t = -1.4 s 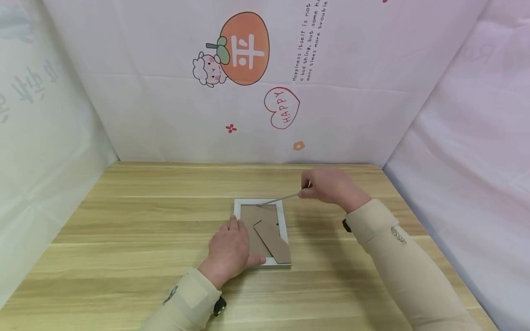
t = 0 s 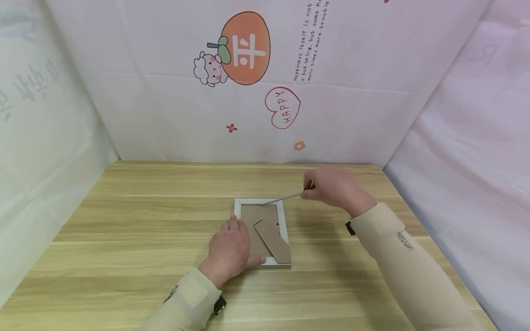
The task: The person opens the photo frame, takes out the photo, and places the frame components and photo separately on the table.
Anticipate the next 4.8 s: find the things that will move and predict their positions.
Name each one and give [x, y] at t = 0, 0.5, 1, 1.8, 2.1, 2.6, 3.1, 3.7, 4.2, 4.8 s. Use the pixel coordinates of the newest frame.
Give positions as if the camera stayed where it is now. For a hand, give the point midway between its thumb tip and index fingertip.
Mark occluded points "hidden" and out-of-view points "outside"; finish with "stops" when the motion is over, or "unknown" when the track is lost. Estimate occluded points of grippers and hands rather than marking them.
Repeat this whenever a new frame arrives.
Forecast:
black-handled screwdriver: [299, 194] [299, 201] [297, 199] [289, 189] [287, 186] [284, 181] [284, 179] [286, 183] [292, 187] [297, 189]
right hand: [310, 195] [311, 203] [307, 200] [301, 190] [299, 186] [297, 178] [295, 176] [298, 181] [304, 189] [308, 193]

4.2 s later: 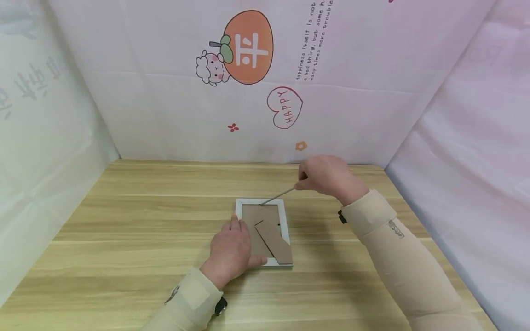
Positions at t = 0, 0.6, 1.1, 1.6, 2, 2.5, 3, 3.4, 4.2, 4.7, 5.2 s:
white photo frame: [263, 232] [263, 233] [264, 233] [261, 233] [256, 231] [254, 231] [253, 231] [254, 231] [250, 231] stops
black-handled screwdriver: [294, 188] [299, 189] [301, 192] [303, 191] [303, 193] [304, 194] [302, 194] [301, 194] [299, 196] stops
left hand: [259, 240] [259, 242] [259, 241] [257, 242] [254, 244] [251, 245] [242, 244] [241, 239] [238, 241] [239, 241] [240, 246]
right hand: [307, 189] [310, 193] [312, 196] [315, 196] [315, 198] [316, 199] [313, 200] [312, 200] stops

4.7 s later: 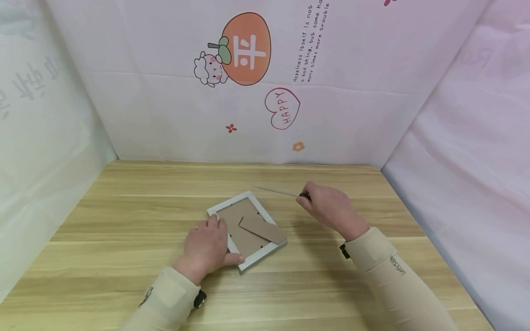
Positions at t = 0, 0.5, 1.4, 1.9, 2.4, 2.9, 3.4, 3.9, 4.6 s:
black-handled screwdriver: [296, 196] [295, 197] [296, 198] [295, 198] [295, 199] [294, 199] [294, 200] [294, 203] [295, 208]
right hand: [307, 201] [307, 202] [307, 203] [306, 203] [306, 203] [306, 204] [305, 205] [306, 207] [306, 213]

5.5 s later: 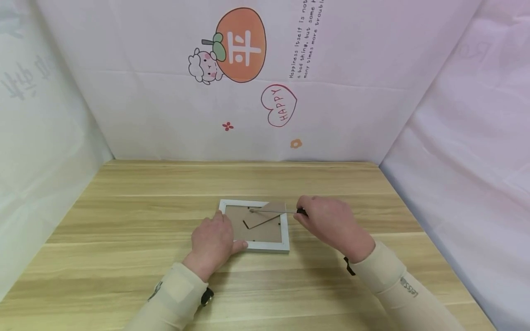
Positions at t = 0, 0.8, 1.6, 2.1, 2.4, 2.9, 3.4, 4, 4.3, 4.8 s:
black-handled screwdriver: [294, 212] [292, 224] [292, 219] [291, 208] [291, 213] [292, 220] [292, 223] [291, 220] [291, 214] [290, 203]
right hand: [305, 215] [305, 229] [303, 225] [300, 211] [301, 216] [302, 225] [301, 229] [301, 224] [301, 218] [300, 205]

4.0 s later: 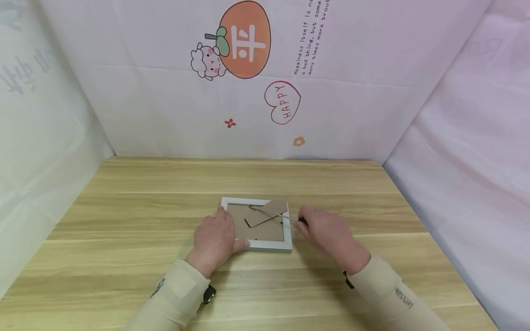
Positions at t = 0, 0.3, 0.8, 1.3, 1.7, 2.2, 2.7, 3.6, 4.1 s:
black-handled screwdriver: [294, 220] [294, 213] [294, 202] [295, 204] [298, 214] [295, 217] [295, 217] [293, 201] [292, 195]
right hand: [305, 224] [305, 217] [304, 205] [305, 207] [308, 215] [305, 221] [306, 220] [304, 203] [303, 196]

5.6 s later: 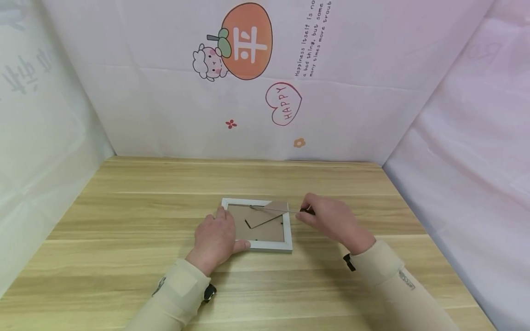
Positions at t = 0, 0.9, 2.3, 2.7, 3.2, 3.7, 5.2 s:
black-handled screwdriver: [296, 212] [293, 197] [295, 208] [294, 208] [294, 204] [292, 197] [298, 198]
right hand: [306, 215] [302, 199] [305, 211] [305, 211] [303, 207] [303, 199] [309, 201]

